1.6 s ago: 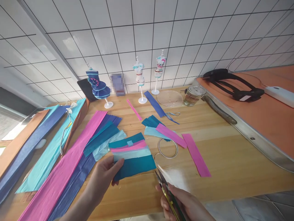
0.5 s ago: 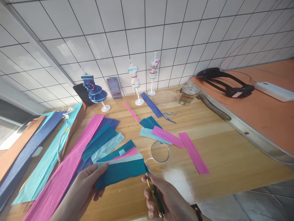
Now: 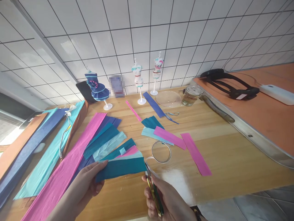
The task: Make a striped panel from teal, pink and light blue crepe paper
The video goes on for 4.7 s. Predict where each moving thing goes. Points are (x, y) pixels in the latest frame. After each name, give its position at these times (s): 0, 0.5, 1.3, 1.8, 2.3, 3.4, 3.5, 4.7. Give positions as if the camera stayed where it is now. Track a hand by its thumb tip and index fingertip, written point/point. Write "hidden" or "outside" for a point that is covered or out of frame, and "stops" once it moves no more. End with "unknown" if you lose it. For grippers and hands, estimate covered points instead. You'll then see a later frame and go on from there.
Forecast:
striped crepe paper panel: (122, 161) (119, 160) (118, 162) (118, 162) (117, 162) (116, 164) (116, 164) hidden
black and yellow thread snips: (154, 191) (148, 185) (148, 179) (148, 179) (147, 178) (147, 180) (147, 180) (169, 182)
small light blue paper square: (123, 151) (122, 152) (122, 151) (121, 152) (121, 152) (121, 152) (121, 152) (117, 156)
left hand: (110, 160)/(101, 171) (109, 161)/(101, 171) (108, 161)/(100, 171) (107, 163)/(100, 173) (106, 163)/(102, 172) (106, 165)/(105, 171) (106, 166)/(104, 172) unknown
right hand: (149, 172)/(145, 180) (147, 165)/(141, 172) (148, 164)/(144, 174) (147, 166)/(142, 174) (145, 165)/(142, 173) (144, 166)/(144, 175) (144, 166)/(143, 174) (157, 172)/(163, 181)

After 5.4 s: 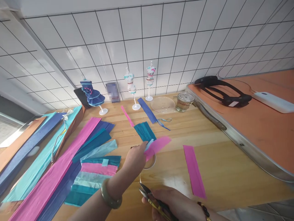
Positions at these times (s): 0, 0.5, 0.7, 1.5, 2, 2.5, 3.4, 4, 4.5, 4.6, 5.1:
black and yellow thread snips: (156, 203) (167, 202) (169, 201) (178, 193) (179, 193) (179, 191) (216, 156) hidden hidden hidden (218, 157)
roll of thin white tape: (148, 160) (148, 160) (148, 160) (148, 160) (148, 160) (147, 154) (142, 154) (142, 153) (145, 150) (145, 150) (141, 154)
light blue crepe paper strip: (149, 145) (148, 143) (145, 148) (148, 138) (185, 137) (185, 137) (185, 137) (181, 138) (183, 127) stops
pink crepe paper strip: (158, 147) (157, 141) (161, 149) (177, 164) (177, 164) (177, 164) (177, 164) (177, 164) (177, 164) (177, 164) (171, 165)
pink crepe paper strip: (194, 171) (194, 171) (194, 171) (194, 171) (194, 171) (194, 171) (194, 171) (194, 171) (194, 171) (194, 171) (181, 162)
left hand: (143, 155)/(148, 144) (147, 150)/(148, 142) (146, 150)/(144, 139) (151, 138)/(152, 134) (170, 136)/(172, 124) (154, 167)/(161, 164) (150, 170)/(157, 166) (146, 173)/(160, 165) (152, 164)/(162, 159) (152, 165)/(162, 160) (149, 174)/(157, 166)
right hand: (149, 189)/(145, 202) (165, 188)/(161, 208) (166, 186)/(160, 200) (171, 179)/(168, 191) (172, 180)/(169, 190) (175, 177)/(173, 189) (215, 160)/(212, 155) (196, 140)/(191, 134) (192, 131)/(192, 126) (193, 138)/(190, 131) (177, 143)/(170, 132)

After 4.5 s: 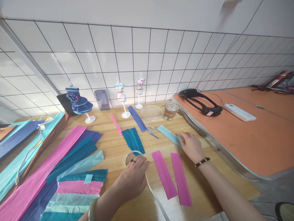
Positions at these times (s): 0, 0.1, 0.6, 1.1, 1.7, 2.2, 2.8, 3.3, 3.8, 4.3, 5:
striped crepe paper panel: (77, 195) (77, 195) (77, 195) (77, 195) (77, 195) (77, 195) (77, 195) (77, 195) (68, 211) (71, 206) (111, 173)
roll of thin white tape: (134, 160) (134, 161) (129, 165) (127, 168) (130, 169) (145, 176) stops
light blue crepe paper strip: (170, 136) (170, 136) (171, 137) (171, 137) (164, 134) (158, 132) (126, 136) (126, 132) (129, 138) stops
pink crepe paper strip: (164, 174) (164, 174) (160, 175) (150, 169) (135, 147) (135, 147) (134, 156) (138, 152) (141, 149) stops
pink crepe paper strip: (181, 179) (181, 179) (168, 172) (155, 167) (139, 145) (139, 145) (138, 154) (144, 150) (148, 146) stops
small light blue paper square: (88, 179) (88, 179) (88, 179) (88, 179) (88, 179) (88, 179) (88, 179) (88, 179) (88, 179) (76, 220) (120, 183)
left hand: (141, 177)/(151, 169) (141, 178)/(150, 171) (138, 188)/(146, 178) (134, 194)/(143, 184) (138, 192)/(143, 187) (162, 201)/(157, 195) (143, 215)/(141, 210) outside/(82, 212) outside/(39, 210) (53, 206)/(53, 187) (79, 175)/(80, 160)
right hand: (179, 139)/(178, 134) (179, 146)/(176, 139) (165, 152)/(159, 141) (154, 147)/(146, 136) (155, 126)/(155, 122) (157, 128)/(154, 124) (130, 147)/(128, 141) (129, 144)/(126, 141) (96, 181)/(89, 179) (98, 177)/(96, 178) (123, 153)/(122, 147)

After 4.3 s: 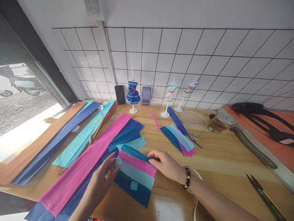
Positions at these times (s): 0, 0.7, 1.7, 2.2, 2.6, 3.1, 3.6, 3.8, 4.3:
striped crepe paper panel: (136, 173) (156, 161) (163, 161) (164, 157) (160, 154) (159, 152) stops
wrinkled light blue crepe paper strip: (135, 144) (135, 144) (141, 143) (130, 141) (124, 138) (118, 133) stops
small light blue paper square: (134, 185) (161, 173) (166, 174) (166, 170) (164, 166) (164, 165) (164, 164) (164, 164) (119, 160)
left hand: (117, 167)/(115, 154) (132, 152)/(131, 141) (138, 146)/(144, 142) (126, 132)/(127, 132) unknown
right hand: (150, 160)/(147, 160) (166, 148)/(164, 142) (180, 153)/(174, 144) (179, 150)/(174, 142) (172, 146)/(168, 139) (165, 144)/(164, 138) (173, 144)/(169, 139) (178, 157)/(172, 152) (196, 185)/(193, 185)

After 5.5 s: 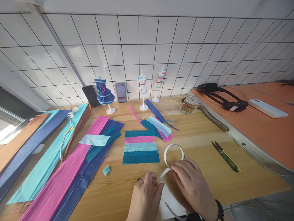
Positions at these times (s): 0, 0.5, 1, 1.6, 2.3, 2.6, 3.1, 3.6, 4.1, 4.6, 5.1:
roll of thin white tape: (174, 157) (167, 159) hidden hidden (177, 163) (177, 161) (177, 162) (178, 159) stops
left hand: (159, 185)/(157, 183) (141, 168)/(143, 175) (123, 167)/(121, 172) (123, 166)/(123, 168) (123, 167)/(122, 172) (122, 163)/(120, 170) (123, 164)/(119, 171) (124, 164)/(121, 170) (124, 160)/(119, 168) stops
right hand: (177, 170)/(170, 169) (167, 169)/(162, 166) (167, 169)/(163, 172) (167, 168)/(167, 168) (165, 165)/(168, 172) (164, 163)/(167, 171) (164, 165)/(169, 174) (164, 162)/(170, 170) (163, 161)/(169, 169) (163, 160)/(167, 167) (163, 159)/(167, 167)

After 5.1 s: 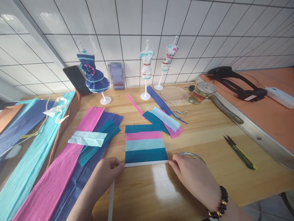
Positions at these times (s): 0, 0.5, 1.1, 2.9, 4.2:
roll of thin white tape: (192, 160) (192, 159) (193, 157) (193, 167) (193, 167)
left hand: (125, 163)/(119, 173) (125, 164)/(118, 173) (124, 164)/(117, 171) (122, 168)/(120, 175) (119, 173)/(125, 174)

